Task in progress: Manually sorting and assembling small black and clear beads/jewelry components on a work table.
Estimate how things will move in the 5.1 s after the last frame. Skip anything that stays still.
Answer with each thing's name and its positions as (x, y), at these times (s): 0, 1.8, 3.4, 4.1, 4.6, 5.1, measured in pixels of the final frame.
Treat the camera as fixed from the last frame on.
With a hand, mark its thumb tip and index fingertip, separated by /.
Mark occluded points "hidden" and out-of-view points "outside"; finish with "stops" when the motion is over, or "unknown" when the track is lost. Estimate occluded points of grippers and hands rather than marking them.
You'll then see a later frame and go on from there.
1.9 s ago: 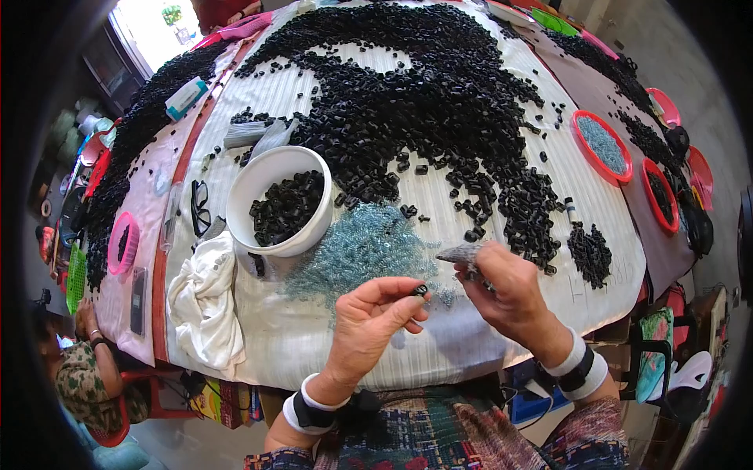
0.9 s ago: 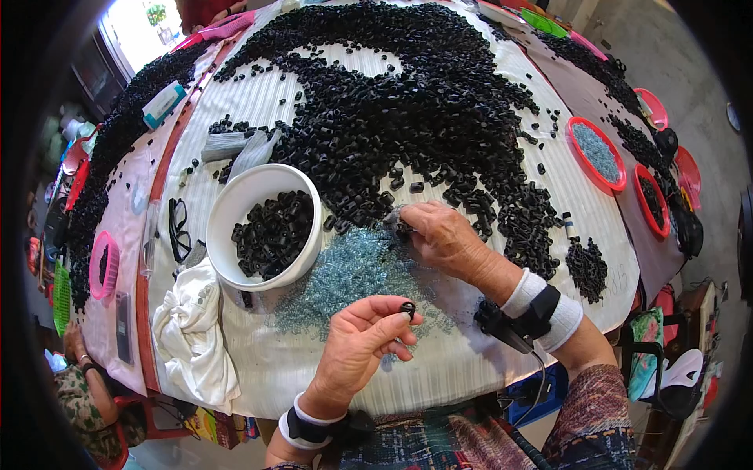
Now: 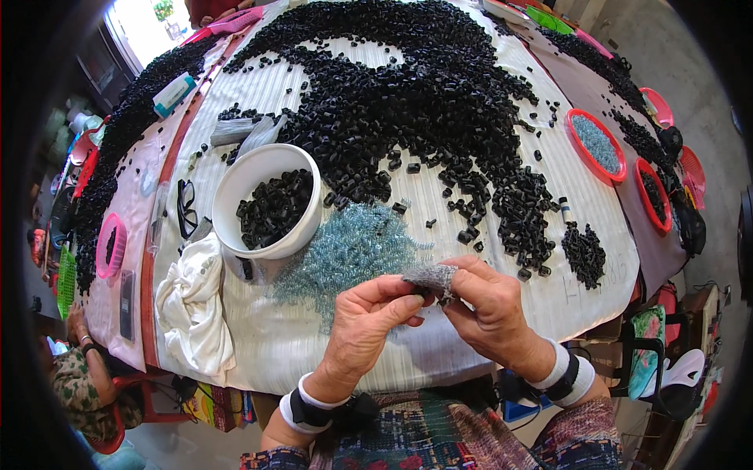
small black plastic cap: (424, 295) (416, 299) (271, 197) hidden hidden hidden
small black plastic cap: hidden hidden hidden (437, 271) (428, 290) (391, 299)
left hand: (414, 301)/(419, 284) (408, 301)/(414, 292) (258, 203)/(269, 199) (384, 285)/(389, 283) (404, 296)/(407, 291) (383, 299)/(390, 286)
right hand: (443, 297)/(434, 278) (413, 324)/(422, 287) (470, 242)/(465, 233) (482, 247)/(471, 227) (435, 303)/(426, 275) (496, 258)/(492, 247)

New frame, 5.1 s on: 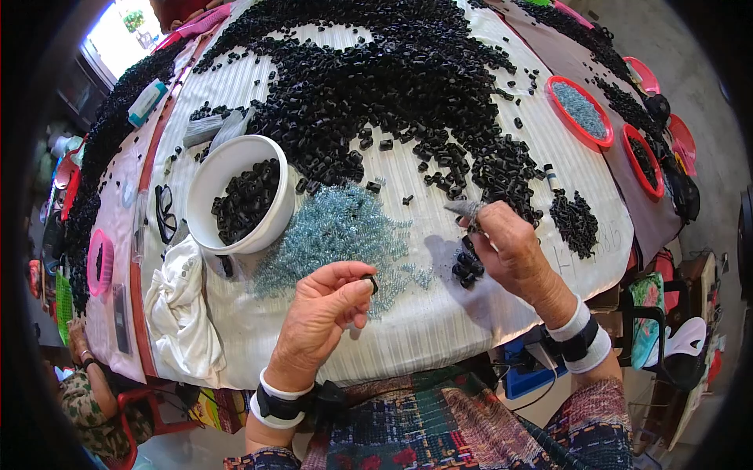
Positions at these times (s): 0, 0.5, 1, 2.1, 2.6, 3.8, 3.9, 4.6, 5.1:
small black plastic cap: (369, 283) (379, 290) (384, 287) (409, 287) (403, 283) stops
left hand: (362, 283)/(370, 269) (369, 289)/(373, 279) (372, 293)/(376, 281) (407, 298)/(407, 280) (400, 293)/(401, 278) (389, 287)/(392, 273) (390, 287)/(392, 275) (402, 295)/(398, 278) (402, 290)/(399, 275)
right hand: (481, 231)/(475, 219) (430, 280)/(430, 270) (450, 263)/(444, 252) (434, 289)/(419, 268) (477, 232)/(458, 202) (463, 219)/(460, 214) (462, 219)/(459, 213) (423, 278)/(414, 245) (424, 282)/(422, 265)

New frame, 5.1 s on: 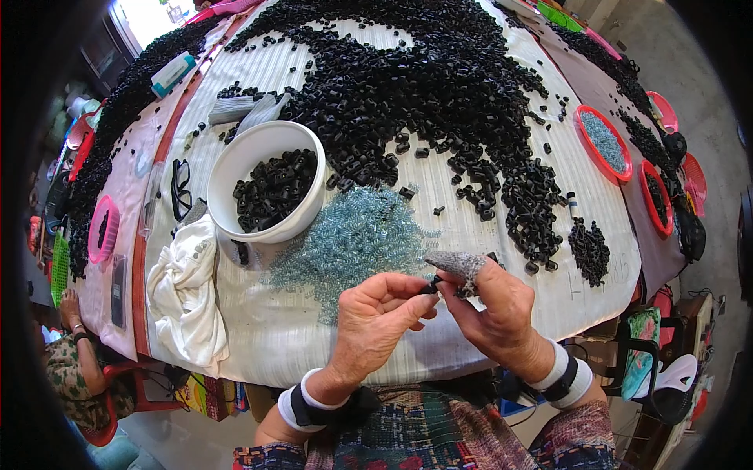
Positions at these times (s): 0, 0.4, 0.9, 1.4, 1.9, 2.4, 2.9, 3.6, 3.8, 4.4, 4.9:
small black plastic cap: (429, 289) (430, 286) (438, 279) (421, 267) (414, 281) (411, 283) (299, 191) hidden hidden hidden hidden
left hand: (428, 298)/(425, 284) (428, 289)/(429, 281) (437, 283)/(438, 279) (411, 271)/(418, 268) (406, 280)/(413, 277) (392, 270)/(403, 269) (282, 193)/(299, 189) (284, 193)/(301, 182) (463, 315)/(460, 289) (490, 344)/(487, 322) (498, 333)/(480, 298)
right hand: (449, 293)/(453, 276) (445, 286)/(446, 274) (453, 285)/(461, 276) (428, 295)/(429, 255) (413, 298)/(431, 280) (408, 294)/(427, 282) (489, 220)/(475, 216) (483, 184)/(468, 190) (510, 131)/(494, 141) (458, 152)/(454, 137) (474, 123)/(481, 102)

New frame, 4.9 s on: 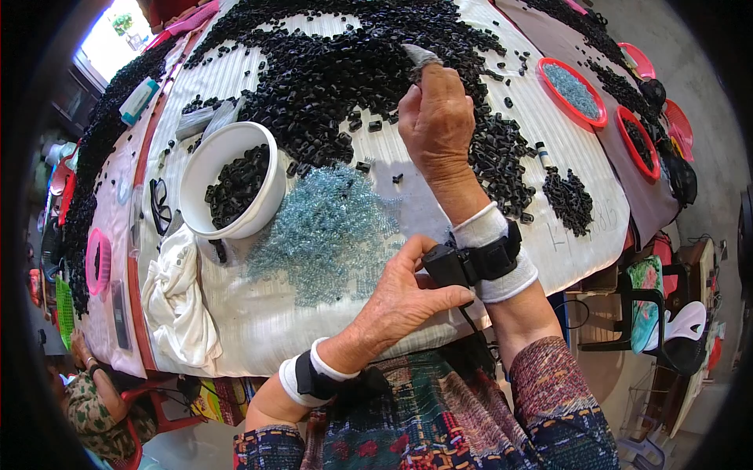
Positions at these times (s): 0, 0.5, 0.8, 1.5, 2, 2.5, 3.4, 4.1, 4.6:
left hand: (473, 294)/(452, 260) (465, 309)/(449, 272) (429, 263)/(429, 254) (480, 308)/(460, 271) (479, 306)/(462, 269) (465, 315)/(457, 254) (486, 278)/(507, 240) (532, 245)/(528, 234) (548, 226)/(546, 216)
right hand: (418, 87)/(419, 65) (440, 76)/(434, 85) (456, 77)/(444, 85) (460, 88)/(451, 94) (403, 116)/(396, 92) (430, 95)/(431, 91) (393, 114)/(398, 117) (361, 141)/(370, 145) (347, 125)/(354, 135)

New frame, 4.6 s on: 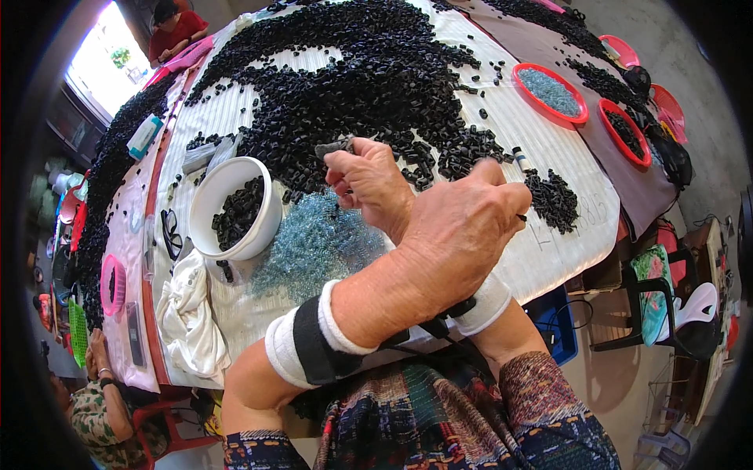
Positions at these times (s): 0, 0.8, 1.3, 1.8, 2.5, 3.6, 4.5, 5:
handful of black plastic caps: hidden hidden hidden hidden hidden (410, 180) (401, 163) (415, 221)
left hand: (512, 224)/(508, 215) (507, 288)/(510, 279) (465, 310)/(471, 300) (476, 316)/(468, 277) (341, 255)/(359, 243) (292, 258)/(299, 259) (329, 254)/(335, 255) (324, 258)/(332, 257)
right hand: (325, 155)/(333, 163) (365, 121)/(369, 133) (387, 107)/(386, 116) (450, 86)/(437, 96) (480, 127)/(381, 136) (414, 239)/(417, 234) (414, 166)/(402, 153) (431, 202)/(417, 193)

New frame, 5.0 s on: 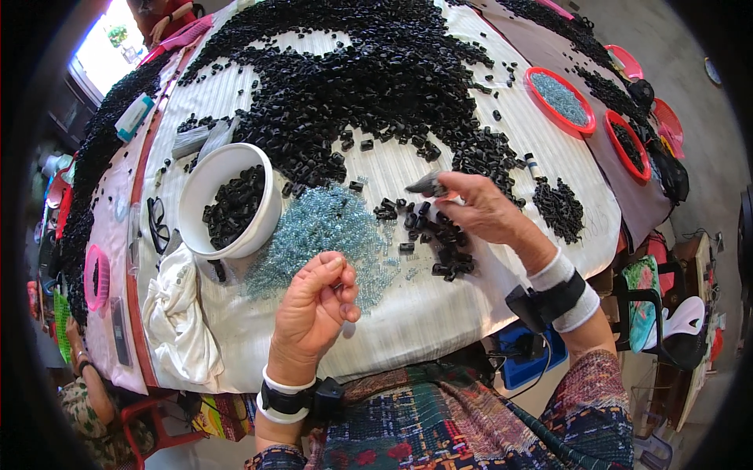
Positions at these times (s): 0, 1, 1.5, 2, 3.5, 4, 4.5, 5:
small black plastic cap: hidden (388, 254) (362, 271) (380, 277) (373, 281) (392, 283) (400, 290) (404, 288)
handful of black plastic caps: (426, 223) (407, 216) stops
left hand: (330, 260)/(338, 260) (386, 263)/(386, 253) (359, 275)/(364, 263) (377, 280)/(379, 270) (373, 287)/(371, 277) (394, 295)/(389, 279) (401, 299)/(390, 287) (406, 299)/(399, 282)
right hand: (442, 204)/(428, 193) (404, 261)/(390, 234) (456, 246)/(441, 238) (441, 244)/(429, 231) (447, 256)/(436, 247) (431, 270)/(417, 254) (419, 296)/(408, 280) (422, 290)/(410, 275)

